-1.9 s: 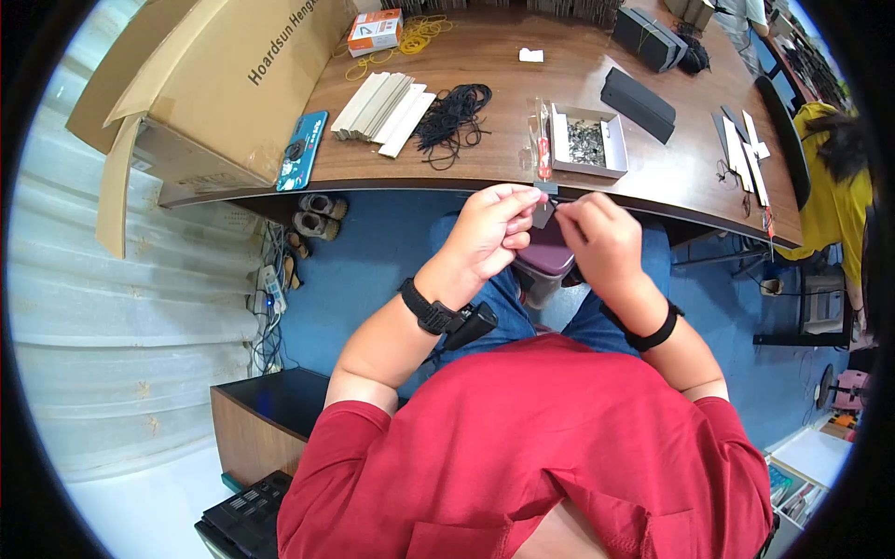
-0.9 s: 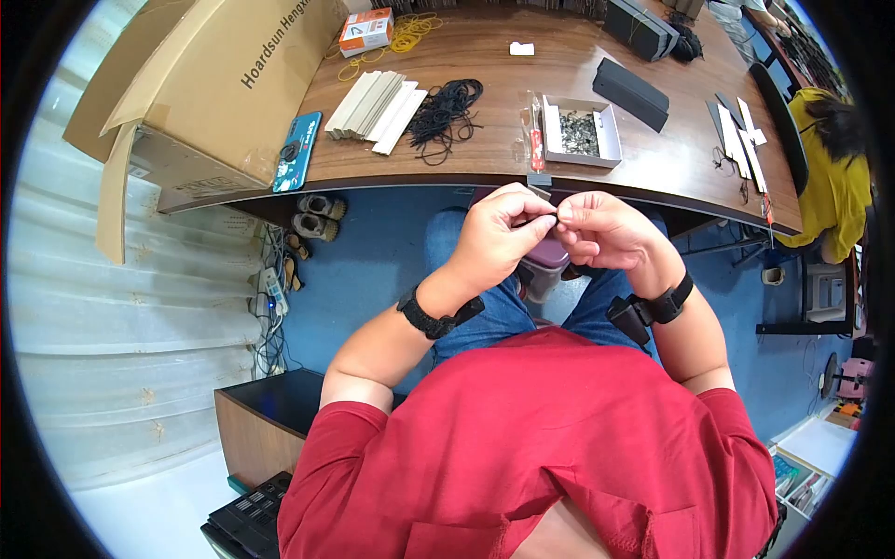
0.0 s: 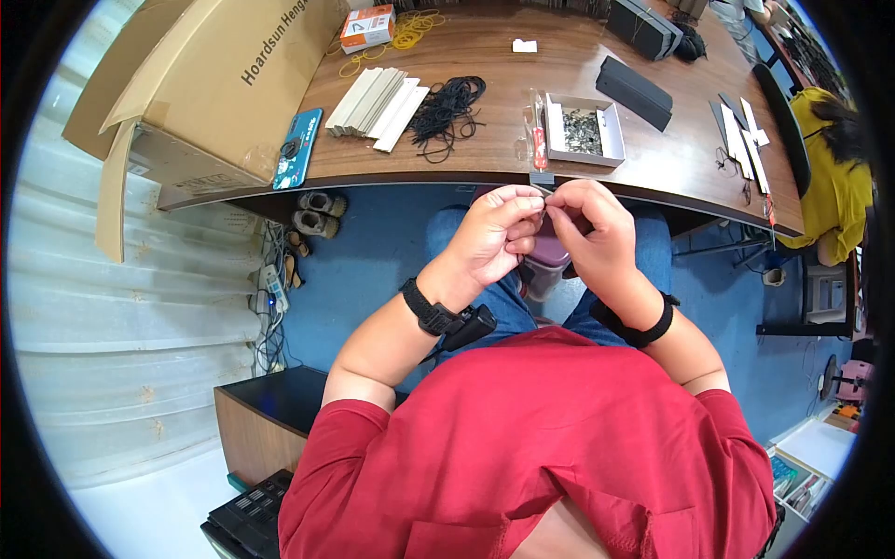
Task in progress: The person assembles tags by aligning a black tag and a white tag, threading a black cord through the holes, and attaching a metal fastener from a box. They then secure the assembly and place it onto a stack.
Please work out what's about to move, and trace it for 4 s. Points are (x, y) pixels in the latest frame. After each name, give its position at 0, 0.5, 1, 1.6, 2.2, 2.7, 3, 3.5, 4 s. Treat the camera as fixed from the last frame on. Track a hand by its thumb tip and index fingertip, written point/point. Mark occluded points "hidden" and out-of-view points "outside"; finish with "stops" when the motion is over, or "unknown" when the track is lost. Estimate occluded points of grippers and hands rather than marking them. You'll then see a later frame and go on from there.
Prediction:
left hand: (534, 200)/(538, 199) (541, 203)/(547, 199) (532, 201)/(534, 198) (521, 191)/(519, 190) (536, 226)/(530, 228) (525, 195)/(522, 191) (533, 202)/(536, 197) (538, 207)/(539, 204) (534, 210)/(539, 213)
right hand: (554, 209)/(557, 200) (559, 209)/(564, 201) (568, 213)/(573, 215) (567, 209)/(567, 211) (544, 227)/(547, 227) (555, 207)/(554, 209) (543, 222)/(543, 228) (553, 197)/(555, 188) (550, 200)/(552, 188)

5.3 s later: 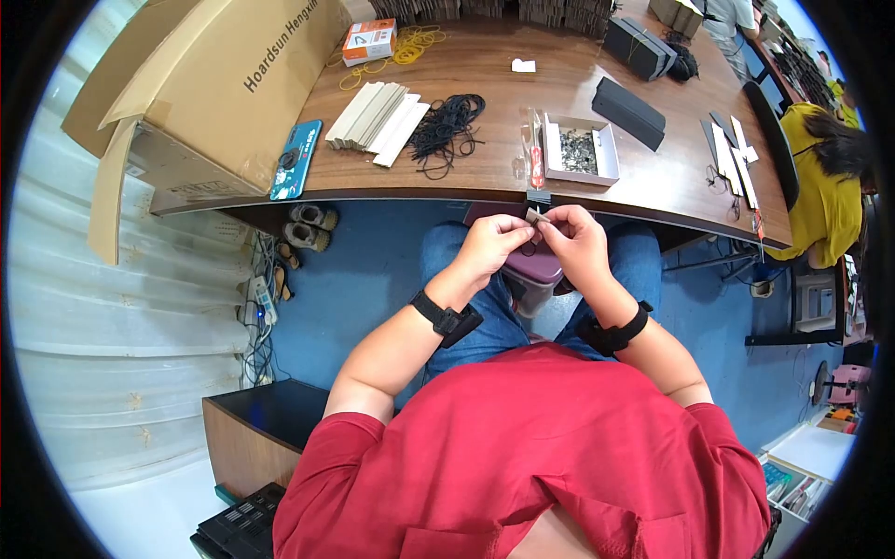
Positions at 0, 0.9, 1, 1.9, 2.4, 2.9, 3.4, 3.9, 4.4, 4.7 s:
white paper tag: (536, 218) (531, 233) (535, 234) (542, 244) (535, 262) (535, 296) (541, 303) (538, 302) (550, 302) (552, 300)
black cord: (537, 226) (535, 230) (537, 232) (547, 246) (535, 254) (542, 261) (558, 268) (565, 260) (570, 277) (569, 278)
left hand: (531, 229)/(537, 233) (519, 241)/(521, 249) (519, 243)/(521, 249) (525, 251)/(524, 256) (525, 241)/(531, 250) (516, 254)/(527, 230) (554, 266)/(564, 256) (556, 261)/(558, 263) (561, 268)/(564, 267) (562, 275)/(563, 269)
right hand: (541, 229)/(546, 222) (547, 216)/(546, 221) (557, 214)/(554, 221) (578, 227)/(569, 226) (543, 257)/(531, 237) (544, 268)/(545, 265) (569, 275)/(570, 265) (575, 267)/(575, 258) (575, 282)/(577, 276) (568, 280)/(575, 282)

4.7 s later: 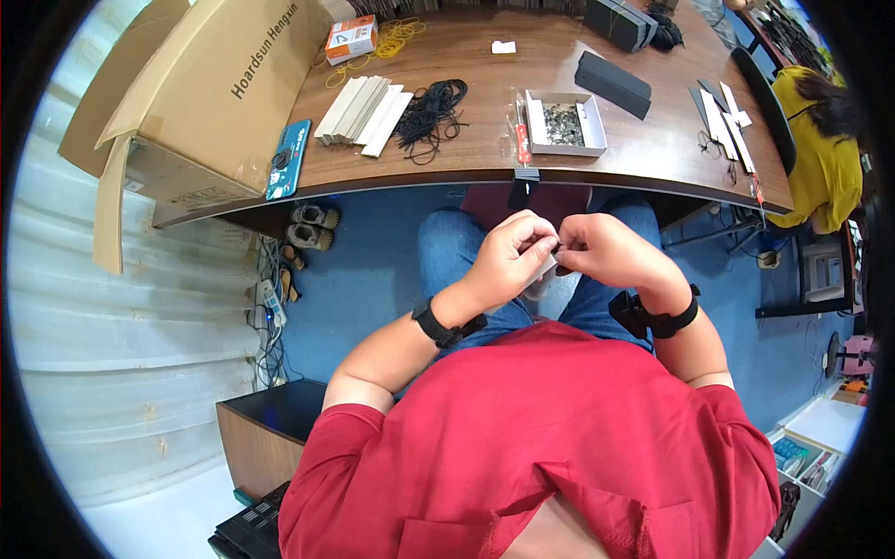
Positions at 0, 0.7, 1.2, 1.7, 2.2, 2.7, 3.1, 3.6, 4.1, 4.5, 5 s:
white paper tag: (541, 271) (530, 237) (543, 243) (579, 211) (729, 136) stops
black cord: (557, 247) (577, 201) (607, 203) (633, 194) (706, 143) (702, 139) (702, 139) hidden hidden hidden hidden
white paper tag: hidden hidden hidden hidden hidden hidden (369, 113) (371, 112) (535, 203) (526, 216) (524, 189)
left hand: (553, 246)/(553, 241) (544, 240)/(541, 190) (559, 231)/(563, 225) (550, 198)/(554, 184) (464, 520)/outside (403, 123)/(382, 113) (358, 139)/(354, 139) (364, 142)/(351, 137) (514, 228)/(511, 230) (516, 208)/(513, 207) (487, 181)/(476, 186)
right hand: (559, 252)/(567, 253) (593, 188)/(588, 192) (635, 170)/(628, 173) (614, 202)/(616, 197) (698, 155)/(724, 136) (627, 161)/(634, 131) (616, 168)/(613, 144) (600, 177)/(595, 159) (537, 207)/(535, 202) (529, 215)/(534, 218) (579, 140)/(583, 134)

